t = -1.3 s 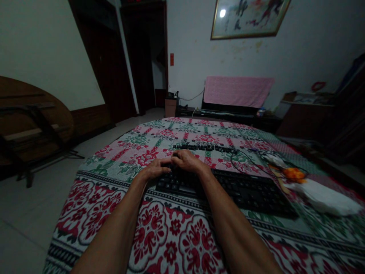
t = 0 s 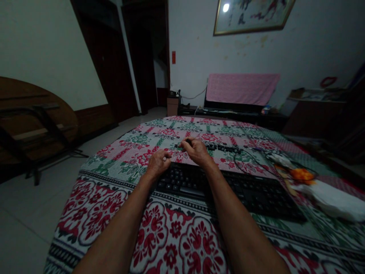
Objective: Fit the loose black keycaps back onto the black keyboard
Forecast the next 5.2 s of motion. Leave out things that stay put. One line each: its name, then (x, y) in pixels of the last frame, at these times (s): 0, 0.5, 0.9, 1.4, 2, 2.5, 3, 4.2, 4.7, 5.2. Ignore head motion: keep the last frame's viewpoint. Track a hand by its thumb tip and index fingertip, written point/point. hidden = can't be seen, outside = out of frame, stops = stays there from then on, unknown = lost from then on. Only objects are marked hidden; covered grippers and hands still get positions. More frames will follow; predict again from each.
black-handled wire keycap puller: (188, 142) (195, 151) (195, 151) (195, 151) (193, 148) (179, 153) (175, 156) (174, 150) (185, 146) (189, 148)
black keycap: (168, 157) (171, 150) (170, 147) (173, 145) stops
left hand: (167, 159)/(172, 157) (170, 155)/(174, 153) (169, 150)/(171, 149) (172, 146)/(173, 144) (171, 148)/(171, 142) (172, 160)/(172, 160) (172, 161)/(172, 161) (170, 162)/(171, 163) (169, 166)/(173, 161) (170, 159)/(170, 157)
right hand: (183, 143)/(181, 147) (192, 152)/(191, 155) (192, 152)/(191, 155) (192, 153)/(191, 155) (190, 149)/(188, 152) (175, 155)/(174, 159) (171, 160)/(171, 163) (171, 154)/(171, 159) (182, 148)/(180, 151) (187, 150)/(185, 153)

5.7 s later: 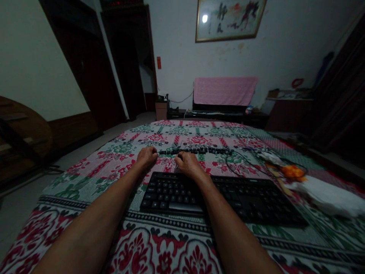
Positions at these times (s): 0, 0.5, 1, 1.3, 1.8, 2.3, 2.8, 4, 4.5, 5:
black-handled wire keycap puller: (180, 156) (178, 157) (177, 156) (171, 155) (158, 165) (155, 166) (152, 163) (148, 164) (152, 161) (156, 159)
left hand: (156, 154)/(157, 153) (158, 153)/(158, 150) (156, 155)/(154, 147) (154, 167)/(154, 163) (152, 174)/(156, 170) (149, 180)/(156, 171) (147, 184)/(157, 174) (147, 184)/(154, 178) (148, 183)/(155, 177) (149, 183)/(158, 174)
right hand: (177, 158)/(176, 161) (176, 159)/(175, 163) (175, 158)/(173, 161) (166, 156)/(164, 160) (154, 169)/(152, 172) (151, 171)/(150, 175) (150, 167)/(150, 172) (147, 170)/(147, 173) (149, 166)/(150, 171) (152, 164)/(154, 169)

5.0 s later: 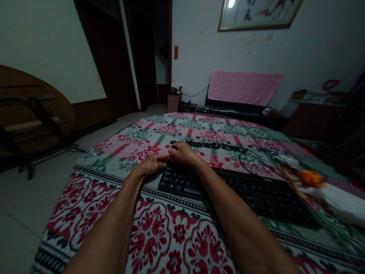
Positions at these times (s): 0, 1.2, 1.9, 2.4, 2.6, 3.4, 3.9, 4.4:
black-handled wire keycap puller: (173, 147) (170, 149) (167, 152) (162, 147) (163, 147) (166, 147) (170, 146) (172, 151)
left hand: (165, 168)/(173, 161) (170, 162)/(170, 163) (169, 160)/(169, 160) (168, 158)/(168, 158) unknown
right hand: (169, 151)/(170, 156) (164, 154)/(167, 156) (181, 197)/(181, 165) (182, 195)/(182, 166) (178, 179)/(179, 159) (180, 162)/(177, 161) (184, 159)/(180, 156) (183, 154)/(182, 152)

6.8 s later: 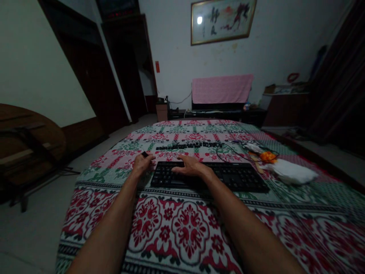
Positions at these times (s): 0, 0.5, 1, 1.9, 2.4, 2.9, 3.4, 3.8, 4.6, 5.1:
black-handled wire keycap puller: (144, 154) (142, 157) (146, 155) (153, 159) (153, 160) (153, 160) (152, 157) (154, 161) (151, 158) (156, 161)
left hand: (155, 156)/(152, 155) (151, 160)/(151, 159) (154, 160)/(154, 157) (158, 165)/(159, 164) (160, 165)/(159, 164) (159, 167)/(159, 164) (159, 164)/(157, 162) (159, 168)/(159, 166) stops
right hand: (174, 170)/(176, 159) (176, 187)/(177, 163) (176, 189)/(175, 162) unknown

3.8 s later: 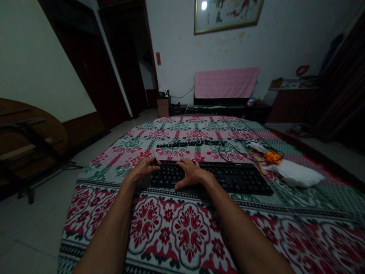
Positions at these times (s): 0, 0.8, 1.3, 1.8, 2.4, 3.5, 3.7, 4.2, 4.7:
black-handled wire keycap puller: (154, 161) (151, 157) (156, 160) (152, 159) (151, 159) (156, 154) (154, 154) (152, 155) (150, 154)
left hand: (159, 168)/(159, 165) (159, 164)/(158, 163) (159, 166)/(159, 165) (159, 165)/(158, 163) (160, 164)/(158, 163) (163, 160)/(163, 158) (161, 159)/(160, 158) (159, 160)/(158, 159) (157, 157)/(156, 156)

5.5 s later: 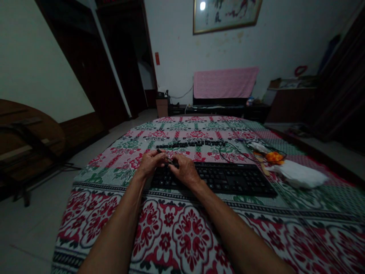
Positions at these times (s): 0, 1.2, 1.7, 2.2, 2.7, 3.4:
black-handled wire keycap puller: (158, 152) (162, 157) (160, 158) (149, 147) (154, 145) (150, 147)
black keycap: (169, 161) (169, 156) (167, 156) (151, 148) stops
left hand: (166, 154)/(165, 152) (173, 162)/(172, 162) (172, 163)/(169, 164) (153, 151)/(152, 153) (156, 150)/(155, 150) (156, 150)/(155, 151)
right hand: (171, 165)/(170, 160) (172, 165)/(170, 159) (171, 166)/(170, 161) (182, 165)/(182, 164) stops

